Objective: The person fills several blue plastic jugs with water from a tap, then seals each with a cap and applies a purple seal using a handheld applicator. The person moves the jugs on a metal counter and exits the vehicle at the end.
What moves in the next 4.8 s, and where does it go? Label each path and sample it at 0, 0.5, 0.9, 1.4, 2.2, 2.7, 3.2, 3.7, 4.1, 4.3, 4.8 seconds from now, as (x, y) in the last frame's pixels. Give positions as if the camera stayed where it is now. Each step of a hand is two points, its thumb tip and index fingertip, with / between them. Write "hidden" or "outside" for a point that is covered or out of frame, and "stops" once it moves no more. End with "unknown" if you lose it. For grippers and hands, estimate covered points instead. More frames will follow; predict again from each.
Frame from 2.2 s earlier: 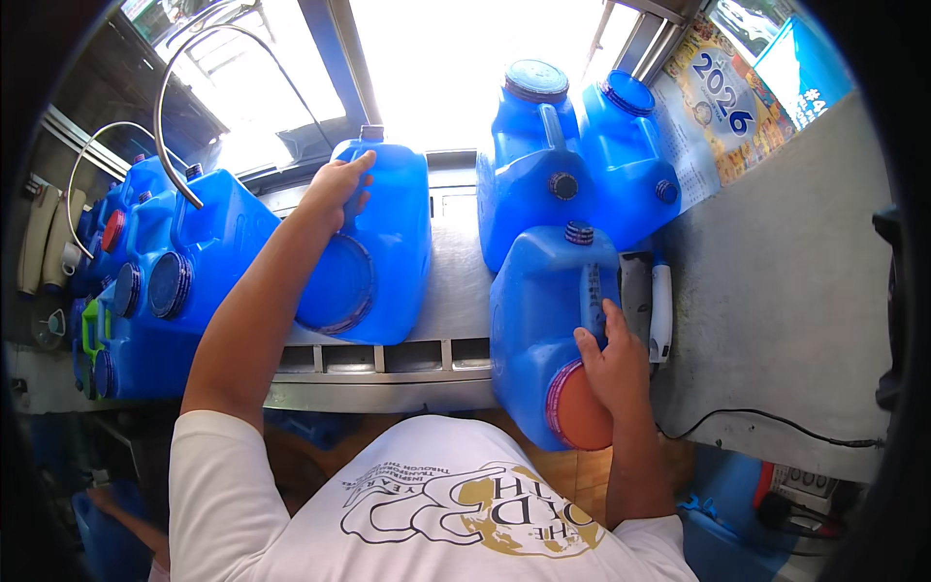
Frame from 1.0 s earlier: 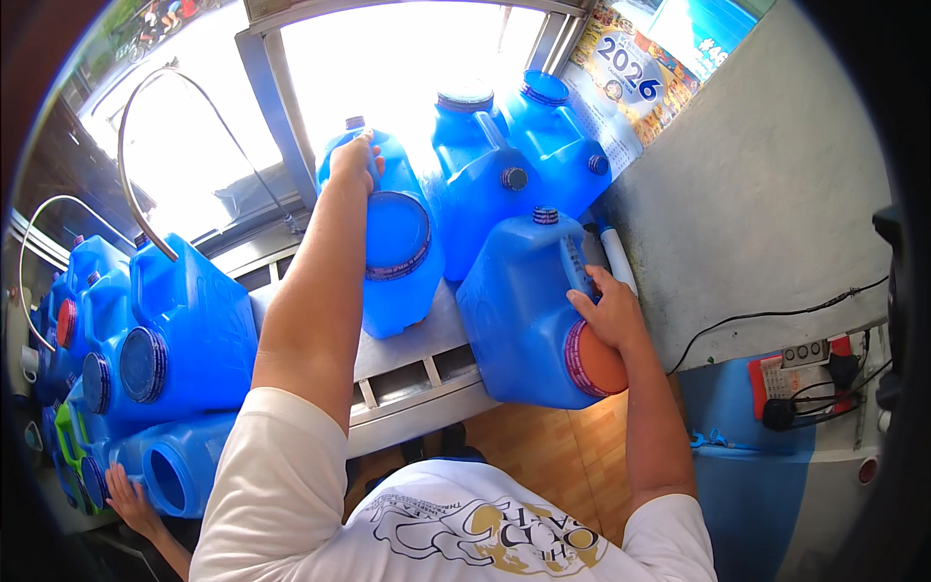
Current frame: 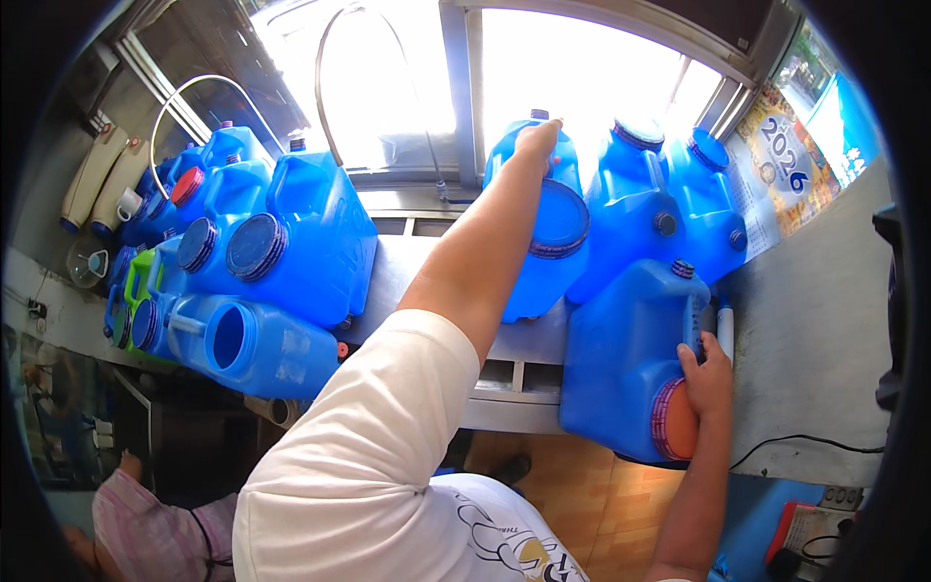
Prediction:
blue jug with blue cap: (541, 221) (533, 249) (535, 230) (519, 201) hidden hidden hidden hidden hidden hidden hidden
metal-framed glass door: hidden hidden (810, 422) (810, 422) (808, 375) (793, 355) (825, 463) (784, 513) (798, 502) stops
left hand: (562, 124)/(545, 132) (541, 235)/(538, 180) (527, 215)/(525, 151) (523, 207)/(497, 138) (617, 347)/(601, 319) (593, 363)/(578, 341) (608, 352)/(578, 314) (616, 413)/(577, 390) (644, 465)/(613, 461) (651, 462)/(627, 465) (687, 431)/(680, 449)
right hand: (684, 347)/(694, 335) (681, 359)/(701, 338) outside (534, 581)/(533, 580) (714, 433)/(721, 420) (704, 431)/(706, 421) (702, 514)/(706, 505) (663, 570)/(658, 571) (730, 513)/(725, 523) (728, 515)/(723, 526) (741, 485)/(736, 498)

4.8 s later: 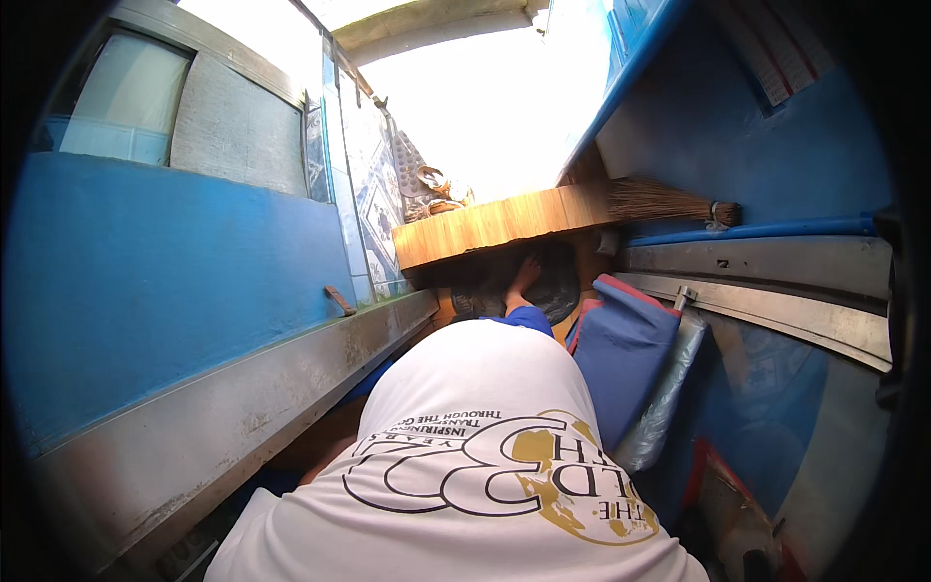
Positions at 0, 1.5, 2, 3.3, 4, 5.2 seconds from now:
metal-framed glass door: (749, 429) (685, 457) (685, 457) (685, 457) (685, 457) hidden
left hand: (393, 367)/(408, 385) (422, 127)/(405, 132) (340, 78)/(328, 80) (385, 47)/(380, 55) (376, 59)/(370, 69) (344, 85)/(339, 99)
right hand: (590, 421)/(585, 438) (618, 326)/(614, 337) (665, 148)/(677, 165) (682, 144)/(674, 175) (683, 147)/(674, 177) (644, 172)/(641, 197)

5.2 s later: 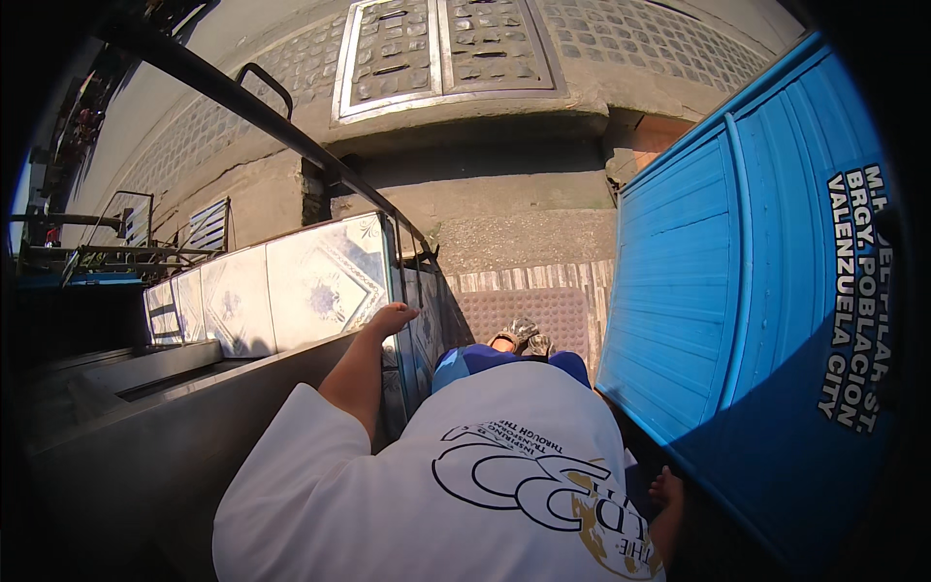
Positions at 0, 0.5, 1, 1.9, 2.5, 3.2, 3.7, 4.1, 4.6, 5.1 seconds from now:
blue jug with pale blue cap: hidden hidden hidden hidden hidden (275, 446) (275, 446) (233, 420) (269, 444) (216, 381)
metal-framed sliding window pane: hidden (182, 380) (182, 380) (182, 380) (182, 380) (225, 415) (240, 434) (199, 420) stops
left hand: (420, 313)/(409, 314) (423, 315)/(414, 322) (471, 272)/(454, 275) (395, 130)/(382, 139) (353, 122)/(346, 139) (293, 414)/(336, 429) (251, 376)/(274, 406) (207, 428)/(213, 468) (217, 464)/(231, 486) (176, 370)/(198, 421)
right hand: (669, 468)/(658, 480) (690, 322)/(679, 330) unknown

